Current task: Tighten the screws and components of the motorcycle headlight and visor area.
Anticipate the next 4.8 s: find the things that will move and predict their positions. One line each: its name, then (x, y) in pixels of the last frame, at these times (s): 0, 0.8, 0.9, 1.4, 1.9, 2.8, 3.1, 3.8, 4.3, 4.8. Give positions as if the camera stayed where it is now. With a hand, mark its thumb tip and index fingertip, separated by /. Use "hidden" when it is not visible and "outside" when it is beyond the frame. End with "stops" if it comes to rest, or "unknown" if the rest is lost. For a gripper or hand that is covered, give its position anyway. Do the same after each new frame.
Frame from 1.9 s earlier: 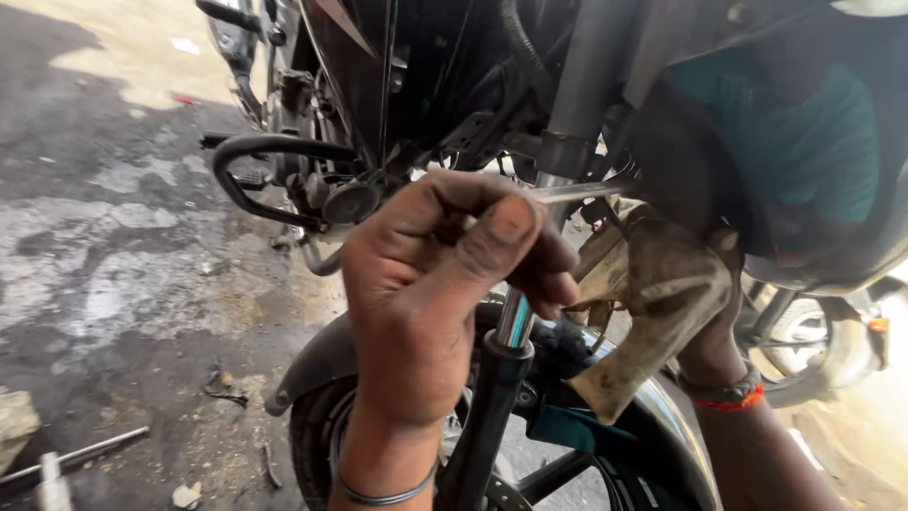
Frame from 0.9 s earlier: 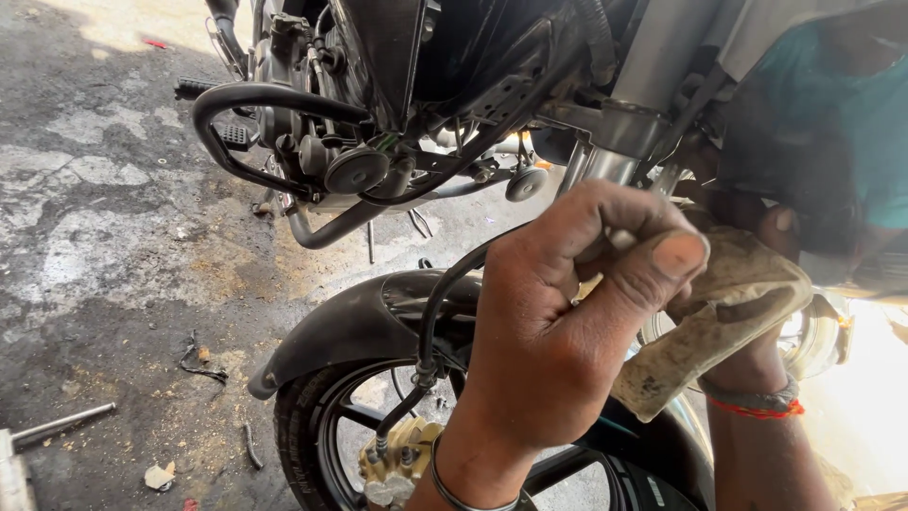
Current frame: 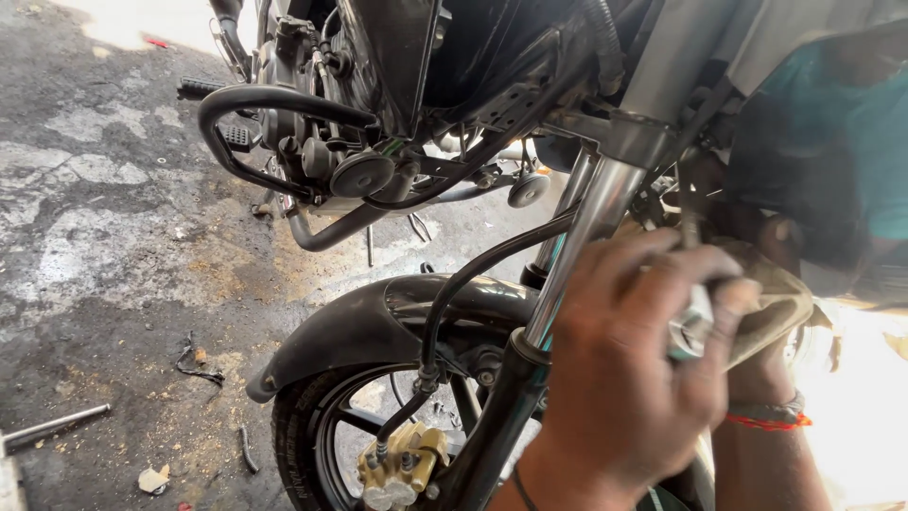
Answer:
silver ring spanner: (691, 291) (629, 127) (627, 139) (639, 122) (697, 286) (631, 168) (604, 158) (732, 280) (600, 166) (733, 296)
left hand: (738, 294)/(722, 273) (696, 128)/(690, 144) (694, 134)/(685, 147) (732, 112)/(711, 132) (764, 256)/(716, 265) (743, 113)/(707, 189) (710, 97)/(698, 169) (759, 250)/(733, 259) (699, 115)/(683, 180) (760, 242)/(722, 255)
right hand: (784, 221)/(716, 194) (768, 224)/(728, 172) (763, 227)/(723, 179) (763, 225)/(717, 187) (767, 226)/(718, 199) (744, 207)/(697, 173) (749, 206)/(704, 160) (719, 225)/(680, 208) (708, 220)/(670, 195) (711, 219)/(688, 175)

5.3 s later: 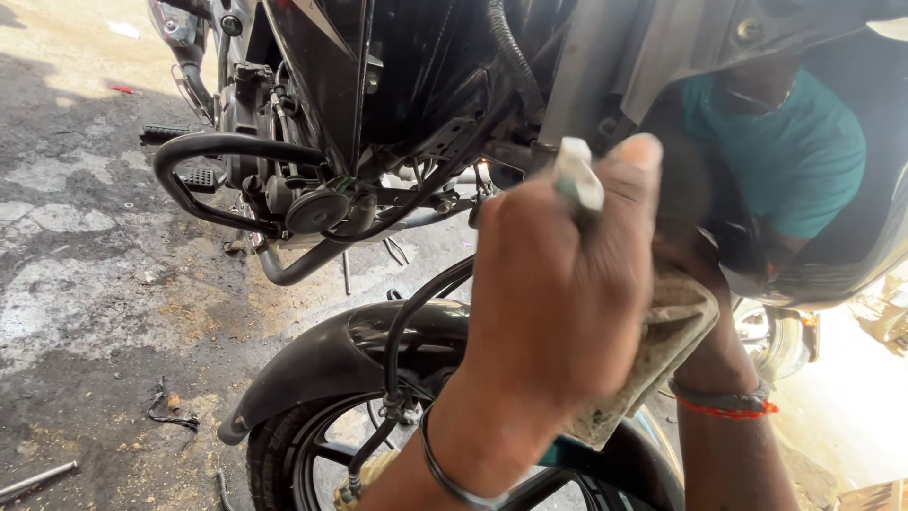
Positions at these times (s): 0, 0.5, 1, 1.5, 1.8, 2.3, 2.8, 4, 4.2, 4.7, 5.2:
silver ring spanner: (579, 182) (614, 215) (612, 206) (625, 201) (624, 215) (615, 209) (620, 214) (635, 174) (658, 184) (638, 188) (625, 186)
left hand: (635, 152)/(610, 263) (618, 246)/(609, 135) (625, 239)/(626, 128) (632, 233)/(645, 137) (632, 245)/(635, 140) (625, 238)/(631, 153) (630, 239)/(632, 154) (691, 203)/(666, 186) (709, 223)/(671, 168) (656, 215)/(655, 172) (646, 210)/(653, 158)
right hand: (644, 225)/(624, 169) (658, 204)/(648, 150) (654, 224)/(628, 205) (658, 225)/(640, 189) (666, 221)/(652, 172) (669, 231)/(662, 170) (668, 224)/(650, 187) (662, 229)/(635, 216) (660, 231)/(633, 212) (663, 233)/(645, 197) (698, 228)/(695, 202)

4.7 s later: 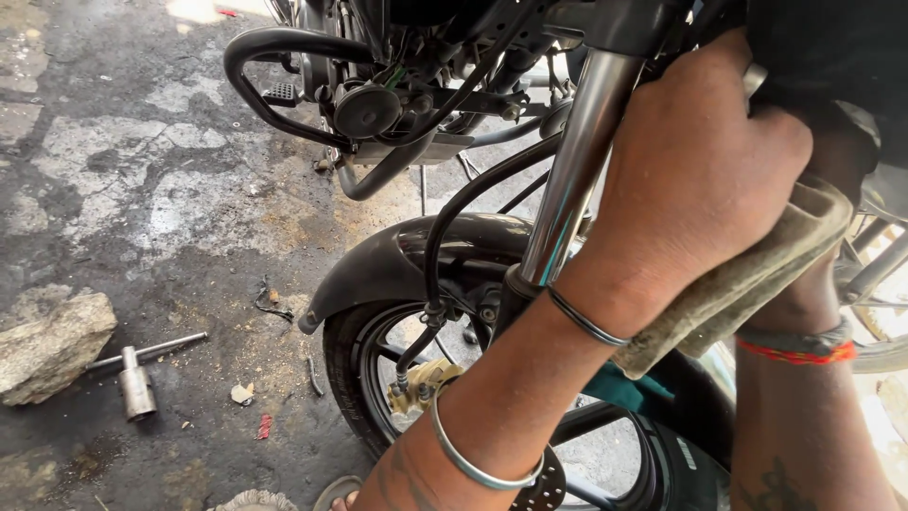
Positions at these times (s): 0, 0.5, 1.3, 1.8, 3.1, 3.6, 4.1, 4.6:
silver ring spanner: (752, 82) (733, 78) (744, 77) (740, 80) (755, 91) (715, 86) (667, 65) (644, 189)
left hand: (774, 113)/(778, 61) (759, 105)/(777, 39) (771, 101)/(787, 50) (762, 104)/(774, 47) (778, 115)/(785, 56) (743, 100)/(762, 45) (706, 75)/outside outside
right hand: (783, 146)/(763, 105) (836, 140)/(836, 108) (819, 276)/(807, 254) (845, 299)/(825, 278) (860, 112)/(807, 100) (812, 101)/(766, 81) (837, 156)/(816, 112) (661, 398)/(683, 314)

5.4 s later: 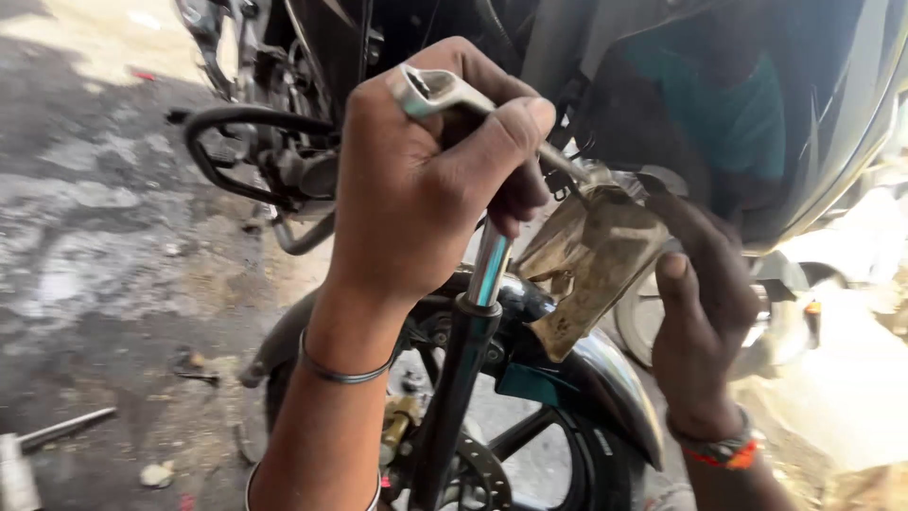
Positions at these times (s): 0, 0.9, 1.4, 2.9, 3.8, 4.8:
silver ring spanner: (504, 125) (504, 122) (552, 140) (600, 205) (521, 156) (582, 81)
left hand: (541, 102)/(535, 133) (547, 116)/(548, 141) (598, 134)/(579, 163) (616, 172)/(593, 181) (556, 134)/(544, 154) (596, 58)/(565, 53)
right hand: (664, 258)/(661, 214) (696, 227)/(622, 155) (715, 221)/(646, 159) (693, 218)/(619, 179) (634, 218)/(624, 179) (581, 185)/(554, 175)

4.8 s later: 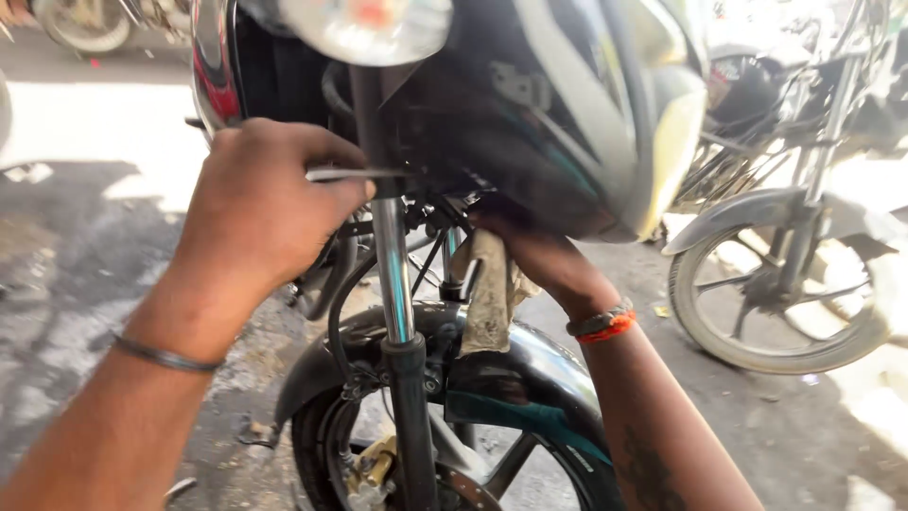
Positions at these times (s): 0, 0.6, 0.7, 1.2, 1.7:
silver ring spanner: (362, 175) (452, 228) (424, 211) (396, 161) (402, 189)
left hand: (354, 163)/(349, 161) (462, 230)/(450, 228) (449, 211)/(436, 204) (419, 177)/(404, 160) (417, 202)/(393, 190)
right hand: (478, 217)/(468, 212) (498, 221)/(488, 205) (499, 221)/(492, 203) (492, 223)/(490, 206) (497, 219)/(495, 188)

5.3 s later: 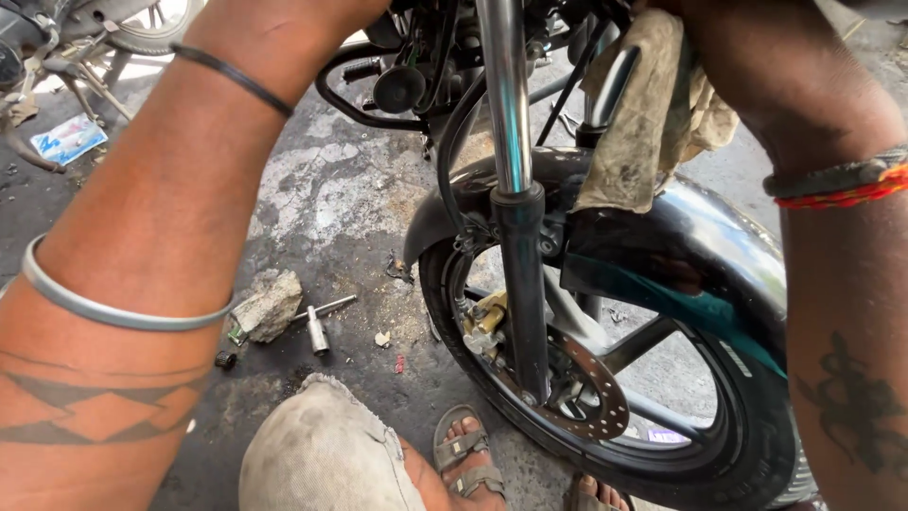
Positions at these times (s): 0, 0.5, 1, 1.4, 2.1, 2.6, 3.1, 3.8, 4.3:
silver ring spanner: hidden hidden hidden outside (563, 105) outside (471, 94) (501, 101) outside
right hand: (786, 29)/(783, 11) (704, 18)/outside (673, 32)/(676, 10) (745, 7)/(717, 11) (725, 13)/(706, 19) (716, 21)/(682, 28) (709, 28)/(698, 30) (716, 10)/(695, 12) (721, 16)/(697, 10)

